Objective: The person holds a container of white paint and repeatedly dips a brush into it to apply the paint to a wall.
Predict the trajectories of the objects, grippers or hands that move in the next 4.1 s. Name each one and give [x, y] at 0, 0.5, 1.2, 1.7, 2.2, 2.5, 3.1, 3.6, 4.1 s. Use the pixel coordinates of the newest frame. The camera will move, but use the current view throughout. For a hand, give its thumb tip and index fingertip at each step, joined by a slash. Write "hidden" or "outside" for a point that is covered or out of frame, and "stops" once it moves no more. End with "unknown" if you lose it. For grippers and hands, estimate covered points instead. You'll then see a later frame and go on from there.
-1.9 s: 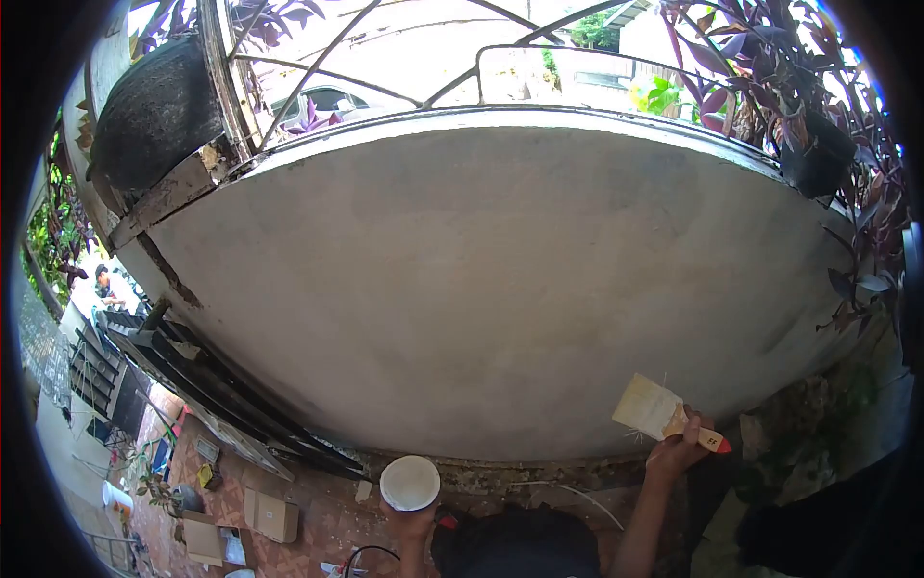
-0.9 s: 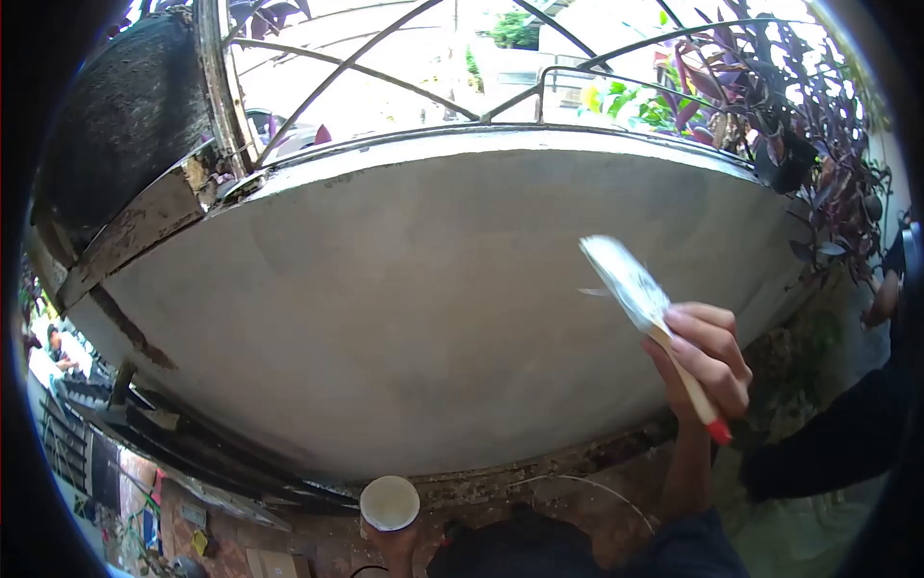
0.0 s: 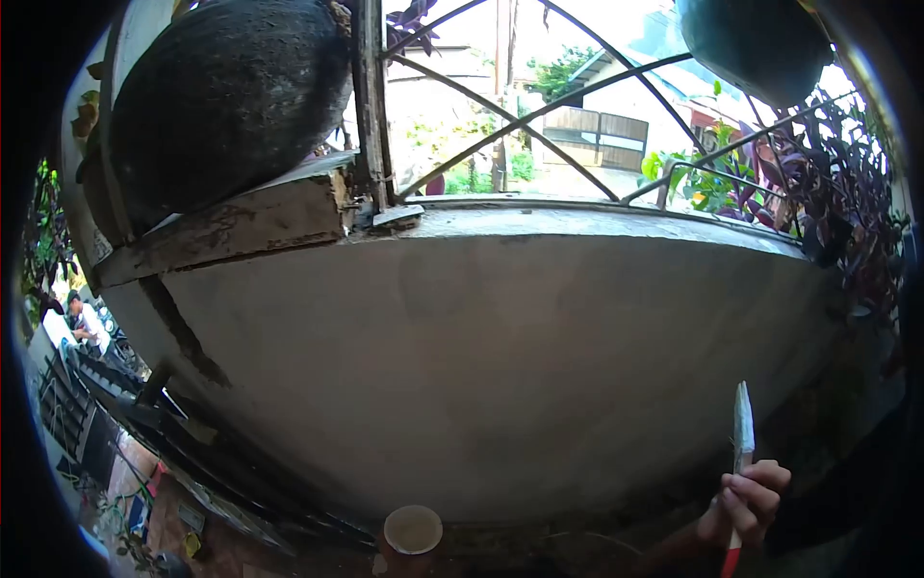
white plastic paint container: [413, 530] [441, 519] [529, 508] [545, 522] [554, 532] [554, 533] [551, 539] [574, 536] [569, 534]
wooden paintbrush with red tip: [741, 465] [693, 440] [770, 361] [782, 374] [777, 382] [786, 333] [748, 374] [699, 428] [689, 456]
left hand: [448, 543]/[407, 520] [471, 517]/[434, 499] [555, 511]/[531, 496] [570, 526]/[542, 515] [576, 532]/[551, 523] [579, 534]/[546, 525] [575, 543]/[538, 533] [603, 536]/[556, 530] [594, 537]/[554, 529]
right hand: [718, 493]/[726, 497] [689, 444]/[688, 431] [768, 380]/[776, 364] [780, 389]/[789, 373] [778, 400]/[787, 387] [780, 350]/[790, 341] [751, 380]/[758, 379] [703, 436]/[708, 434] [691, 452]/[696, 453]

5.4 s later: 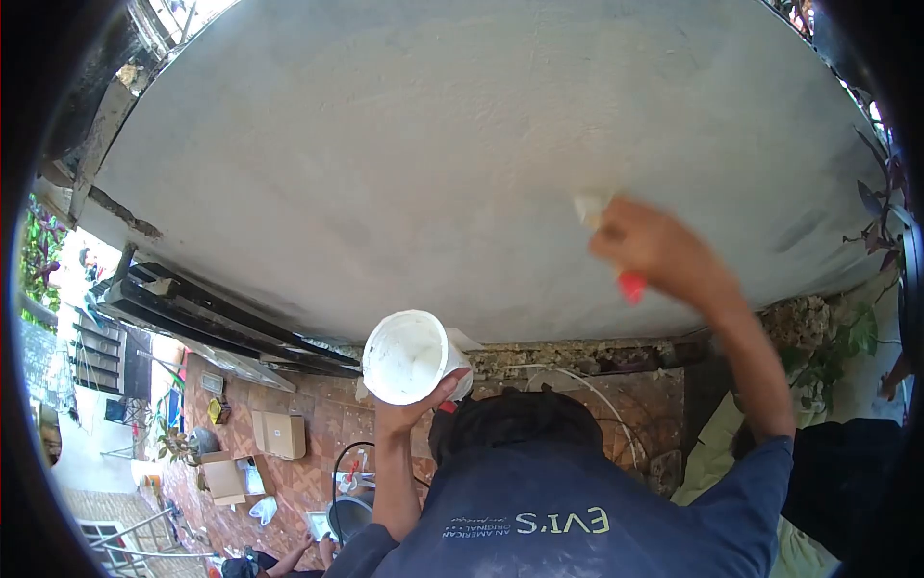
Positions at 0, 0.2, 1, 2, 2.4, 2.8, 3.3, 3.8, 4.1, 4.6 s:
white plastic paint container: [413, 358] [409, 348] [391, 339] [301, 345] [294, 358] [305, 359] [289, 358] [300, 339] [319, 334] [342, 320]
wooden paintbrush with red tip: [608, 240] [719, 109] [549, 260] [338, 137] [353, 177] [318, 183] [326, 125] [394, 259] [415, 127] [514, 212]
left hand: [449, 377]/[415, 329] [448, 372]/[421, 326] [429, 353]/[402, 323] [317, 364]/[294, 329] [308, 376]/[284, 344] [318, 379]/[298, 347] [307, 370]/[290, 347] [319, 351]/[295, 327] [346, 347]/[322, 321] [371, 333]/[349, 310]
right hand: [618, 250]/[617, 247] [693, 113]/[690, 97] [558, 285]/[556, 282] [354, 148]/[324, 140] [366, 180]/[341, 176] [329, 176]/[305, 168] [341, 125]/[309, 113] [414, 272]/[391, 241] [430, 166]/[384, 124] [529, 230]/[497, 184]

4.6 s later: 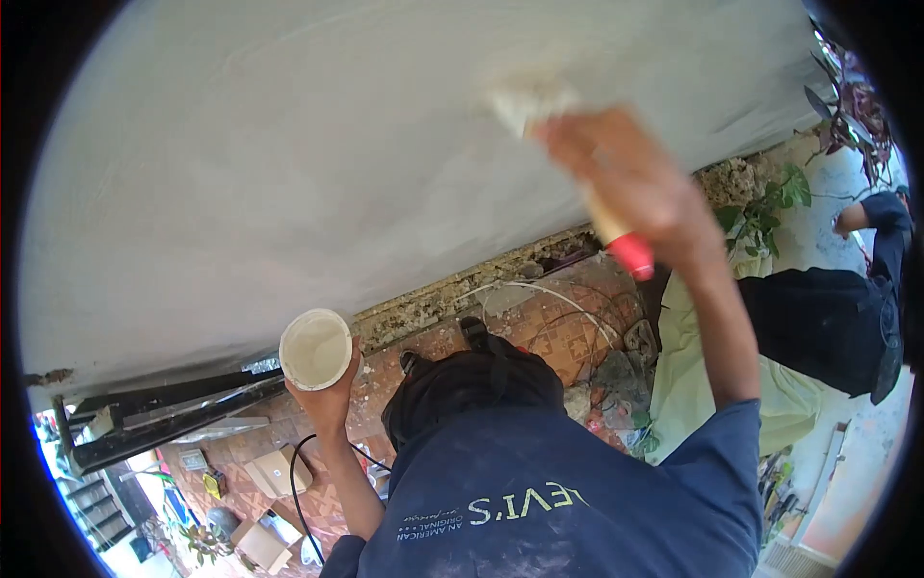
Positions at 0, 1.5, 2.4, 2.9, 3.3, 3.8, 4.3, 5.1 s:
white plastic paint container: [316, 351] [428, 374] [435, 363] [445, 374] [450, 374] [450, 363] [438, 364] [265, 411]
wooden paintbrush with red tip: [567, 162] [703, 92] [741, 67] [720, 60] [728, 102] [635, 162] [582, 224] [264, 387]
left hand: [357, 349]/[316, 334] [469, 360]/[413, 357] [469, 361]/[412, 359] [490, 369]/[437, 359] [487, 372]/[434, 361] [475, 367]/[415, 360] [468, 370]/[406, 356] [292, 416]/[238, 401]
right hand: [581, 179]/[547, 129] [700, 120]/[706, 106] [720, 88]/[764, 61] [719, 87]/[735, 76] [732, 119]/[749, 119] [653, 183]/[645, 174] [605, 203]/[602, 207] [264, 379]/[276, 381]

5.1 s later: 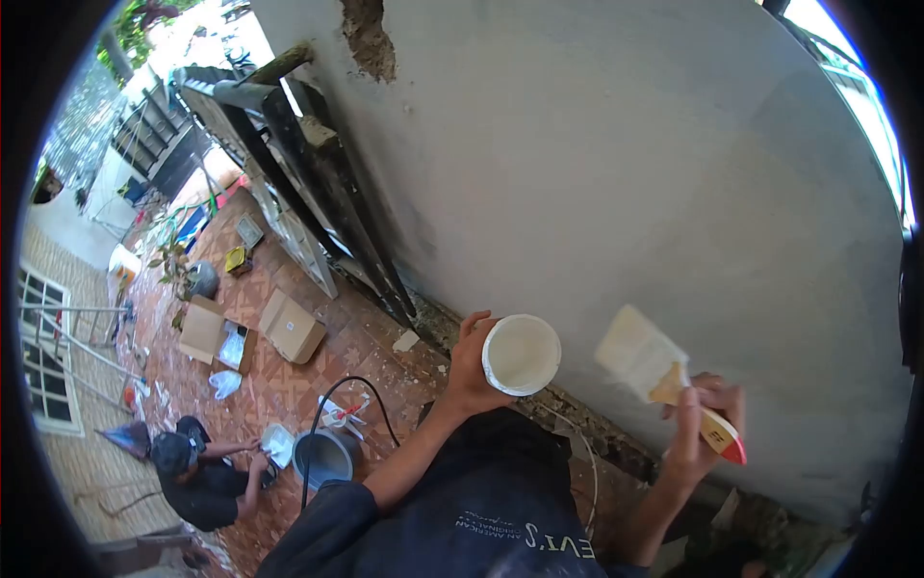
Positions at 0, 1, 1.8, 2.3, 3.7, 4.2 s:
white plastic paint container: [521, 355] [499, 349] [501, 349] [555, 365] [653, 440] [655, 449]
wooden paintbrush with red tip: [670, 387] [523, 362] [524, 358] [593, 388] [836, 429] hidden
left hand: [528, 381]/[518, 327] [511, 371]/[505, 319] [510, 371]/[506, 321] [553, 394]/[562, 340] [657, 462]/[652, 417] [660, 468]/[659, 429]
right hand: [687, 388]/[697, 399] [517, 355]/[531, 369] [519, 353]/[542, 365] [616, 397]/[612, 391] [826, 446]/[828, 453] [868, 452]/[868, 471]

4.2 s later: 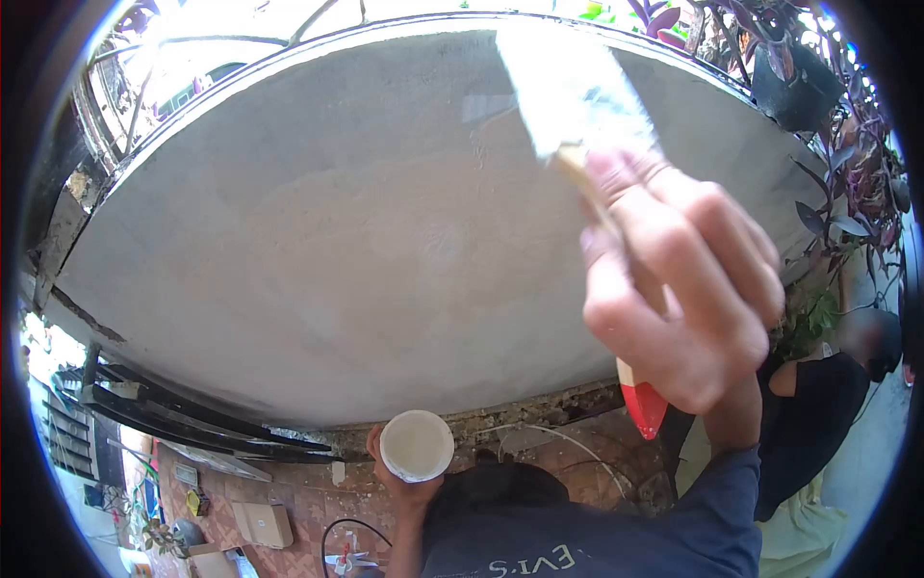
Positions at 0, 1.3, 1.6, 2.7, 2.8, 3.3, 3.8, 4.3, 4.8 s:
wooden paintbrush with red tip: [601, 195] [538, 234] [528, 337] [555, 341] [603, 277] [541, 370] [527, 341] [531, 304] [579, 220]
left hand: [445, 456]/[403, 429] [426, 461]/[379, 436] [425, 467]/[375, 444] [431, 463]/[373, 440] [431, 462]/[376, 438] [444, 465]/[403, 438] [444, 460]/[402, 434] [441, 459]/[400, 435] [444, 456]/[395, 428]
right hand: [580, 242]/[619, 269] [544, 273]/[562, 292] [540, 344]/[545, 349] [555, 359]/[563, 357] [611, 290]/[620, 295] [544, 377]/[550, 379] [527, 358]/[535, 368] [536, 334]/[545, 342] [546, 269]/[575, 298]

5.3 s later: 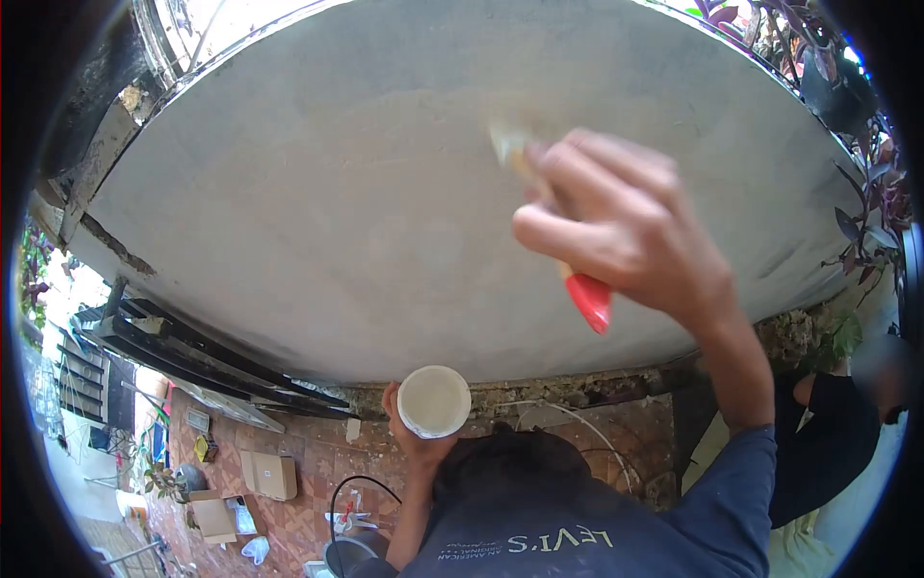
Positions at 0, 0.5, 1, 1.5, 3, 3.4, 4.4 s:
white plastic paint container: [433, 402] [414, 415] [405, 416] [401, 421] [350, 396] [351, 389] [285, 397]
wooden paintbrush with red tip: [547, 210] [525, 248] [481, 306] [483, 298] [549, 216] [499, 360] [306, 343]
left hand: [459, 414]/[419, 386] [435, 426]/[395, 401] [430, 426]/[385, 401] [423, 425]/[376, 404] [372, 413]/[335, 374] [373, 406]/[337, 371] [302, 403]/[278, 387]
right hand: [556, 218]/[570, 221] [534, 265]/[538, 265] [485, 325]/[487, 319] [477, 326]/[488, 328] [513, 242]/[500, 257] [507, 353]/[499, 345] [312, 348]/[302, 351]

